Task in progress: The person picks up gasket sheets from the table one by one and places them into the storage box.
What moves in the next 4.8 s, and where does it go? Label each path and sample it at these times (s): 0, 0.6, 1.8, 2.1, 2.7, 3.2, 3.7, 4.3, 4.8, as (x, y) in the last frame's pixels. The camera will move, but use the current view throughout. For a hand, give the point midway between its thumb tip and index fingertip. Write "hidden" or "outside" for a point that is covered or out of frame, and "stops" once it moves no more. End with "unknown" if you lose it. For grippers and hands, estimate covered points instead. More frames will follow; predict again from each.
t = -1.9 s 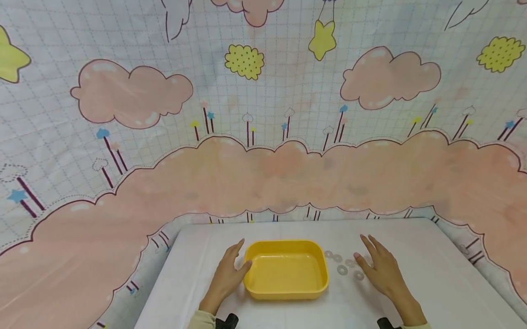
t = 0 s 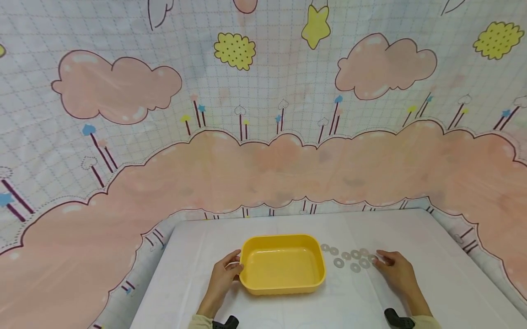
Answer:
metal ring gasket: (374, 260) (374, 259) (376, 252) (368, 246) (352, 245) (341, 244) (327, 243) (310, 241) (294, 243)
right hand: (370, 256) (369, 259) (374, 250) (367, 245) (350, 242) (339, 241) (326, 240) (308, 237) (292, 241)

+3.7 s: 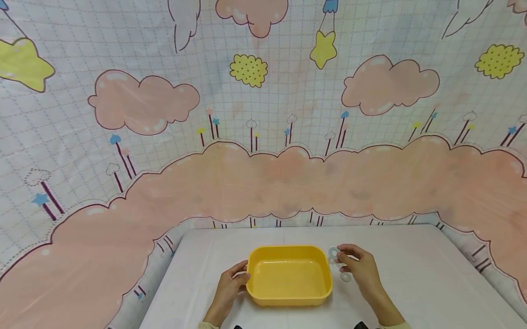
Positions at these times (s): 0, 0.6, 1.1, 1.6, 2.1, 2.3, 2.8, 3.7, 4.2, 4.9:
metal ring gasket: (333, 252) (317, 250) (301, 252) (288, 255) (280, 256) (277, 257) (269, 260) (271, 265) stops
right hand: (332, 249) (315, 246) (299, 250) (286, 252) (277, 254) (274, 255) (266, 257) (268, 257) (279, 254) (304, 251)

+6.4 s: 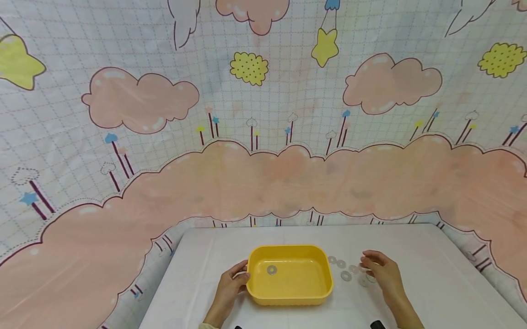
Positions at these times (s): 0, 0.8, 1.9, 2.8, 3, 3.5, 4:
right hand: (356, 255) (376, 260) (369, 262) (369, 265) (372, 265) (374, 264) (371, 261)

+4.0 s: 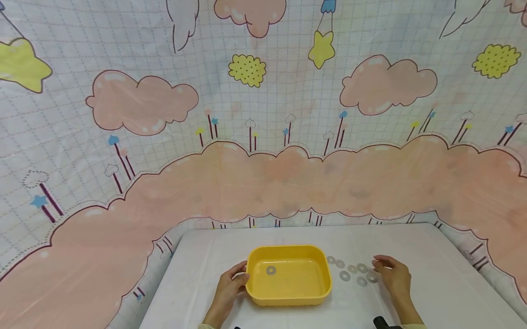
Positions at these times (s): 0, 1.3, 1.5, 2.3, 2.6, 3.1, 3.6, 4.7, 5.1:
metal ring gasket: (371, 264) (347, 255) (341, 256) (315, 254) (306, 256) (294, 257) (288, 260) (278, 266) (278, 266)
right hand: (369, 260) (344, 253) (338, 252) (311, 250) (303, 253) (291, 255) (284, 257) (285, 256) (291, 253)

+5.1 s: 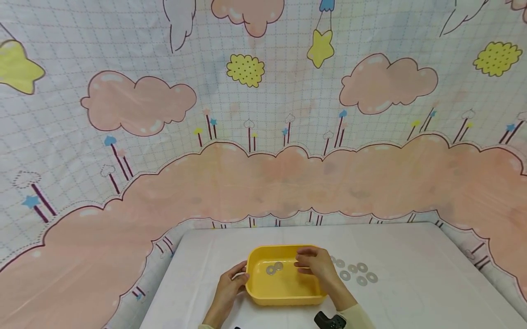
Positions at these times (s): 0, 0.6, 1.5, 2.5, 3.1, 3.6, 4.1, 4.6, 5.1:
right hand: (291, 254) (309, 256) (341, 260) (367, 266) (374, 270) (369, 273) (368, 279) (369, 279) (373, 278)

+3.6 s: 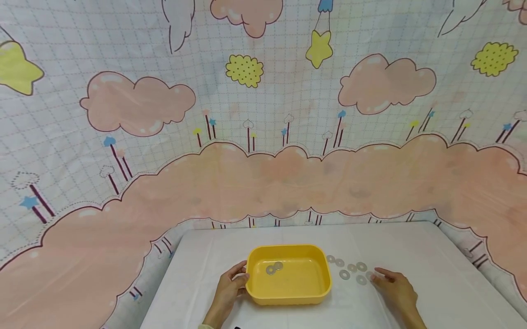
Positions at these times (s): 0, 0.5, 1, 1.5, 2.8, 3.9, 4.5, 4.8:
metal ring gasket: (371, 276) (371, 276) (373, 279) (376, 279) (357, 265) (327, 259) (312, 256) (305, 260)
right hand: (368, 272) (367, 278) (368, 278) (372, 277) (354, 265) (325, 256) (310, 254) (302, 256)

